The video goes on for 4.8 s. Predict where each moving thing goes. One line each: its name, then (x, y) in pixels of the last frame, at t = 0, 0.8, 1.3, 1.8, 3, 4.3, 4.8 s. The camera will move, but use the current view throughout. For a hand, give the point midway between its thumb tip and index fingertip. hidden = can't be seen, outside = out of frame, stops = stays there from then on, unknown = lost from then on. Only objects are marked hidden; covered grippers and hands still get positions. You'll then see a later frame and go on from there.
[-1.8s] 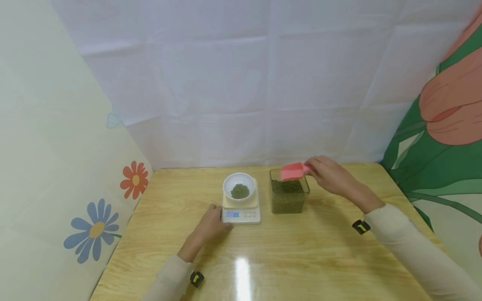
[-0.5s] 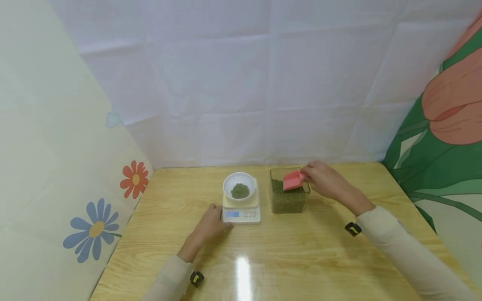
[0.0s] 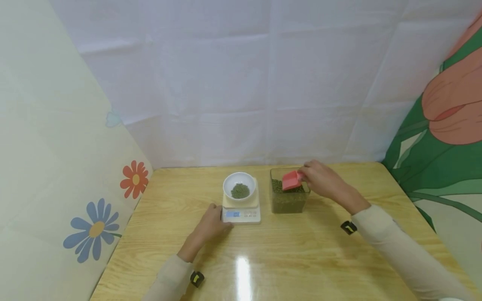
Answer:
pink plastic scoop: (293, 180) (290, 181) (287, 182) stops
right hand: (302, 179) (299, 180) (296, 181) (294, 181) stops

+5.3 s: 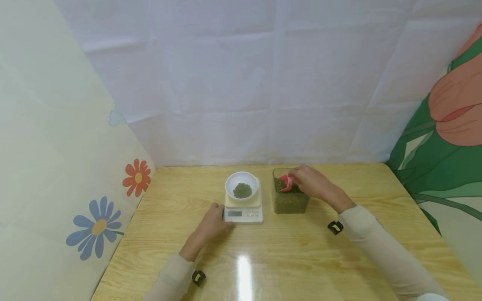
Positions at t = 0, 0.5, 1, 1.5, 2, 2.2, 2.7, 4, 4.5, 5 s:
pink plastic scoop: (287, 182) (288, 182) (288, 183) (289, 182) (290, 182) (290, 182) (290, 180) (294, 175) (291, 172) (288, 169)
right hand: (293, 181) (294, 181) (295, 182) (297, 181) (299, 181) (301, 181) (303, 180) (308, 174) (306, 171) (302, 169)

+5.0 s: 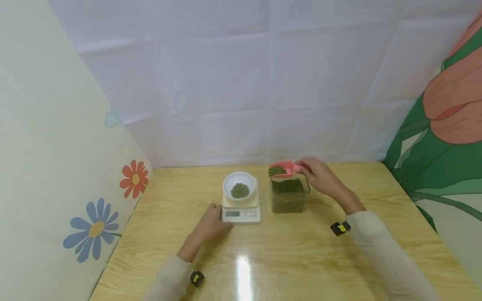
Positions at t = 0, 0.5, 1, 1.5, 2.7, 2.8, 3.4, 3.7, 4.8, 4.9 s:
pink plastic scoop: (285, 169) (279, 168) (271, 169) (265, 171) (258, 175) stops
right hand: (299, 168) (292, 168) (284, 169) (278, 171) (270, 173) (270, 173) (270, 174) (269, 175) stops

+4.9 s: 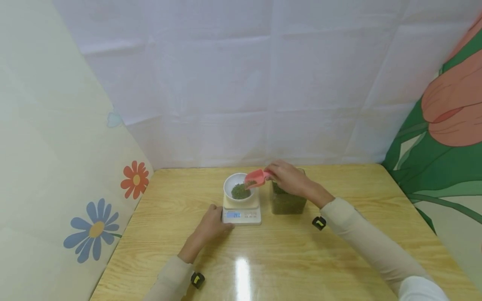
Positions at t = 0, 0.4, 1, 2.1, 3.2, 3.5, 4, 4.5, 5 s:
pink plastic scoop: (257, 178) (256, 179) (257, 180) (258, 180) (268, 177) (272, 177) (278, 176) (283, 175) (287, 175)
right hand: (267, 177) (266, 178) (267, 178) (269, 179) (281, 176) (286, 176) (293, 175) (298, 174) (302, 173)

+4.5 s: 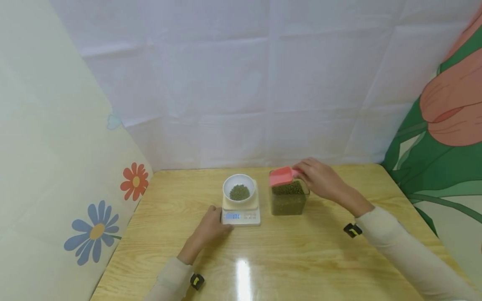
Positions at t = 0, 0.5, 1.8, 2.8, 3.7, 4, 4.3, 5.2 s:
pink plastic scoop: (282, 176) (286, 176) (293, 181) (289, 186) (286, 186) stops
right hand: (297, 174) (300, 174) (303, 177) (299, 183) (294, 185) (293, 185) (292, 186) (290, 190)

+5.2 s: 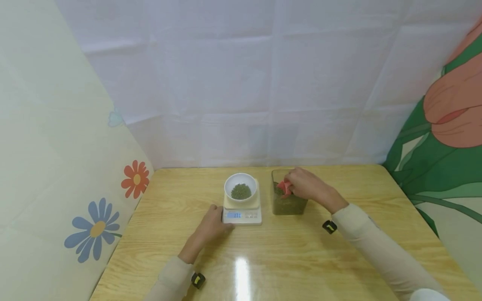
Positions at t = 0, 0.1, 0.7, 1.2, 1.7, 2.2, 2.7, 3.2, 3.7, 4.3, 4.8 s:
right hand: (292, 190) (292, 190) (293, 188) (293, 186) (292, 185) (293, 184) (294, 183) (294, 183) (296, 183) (299, 183) (302, 182)

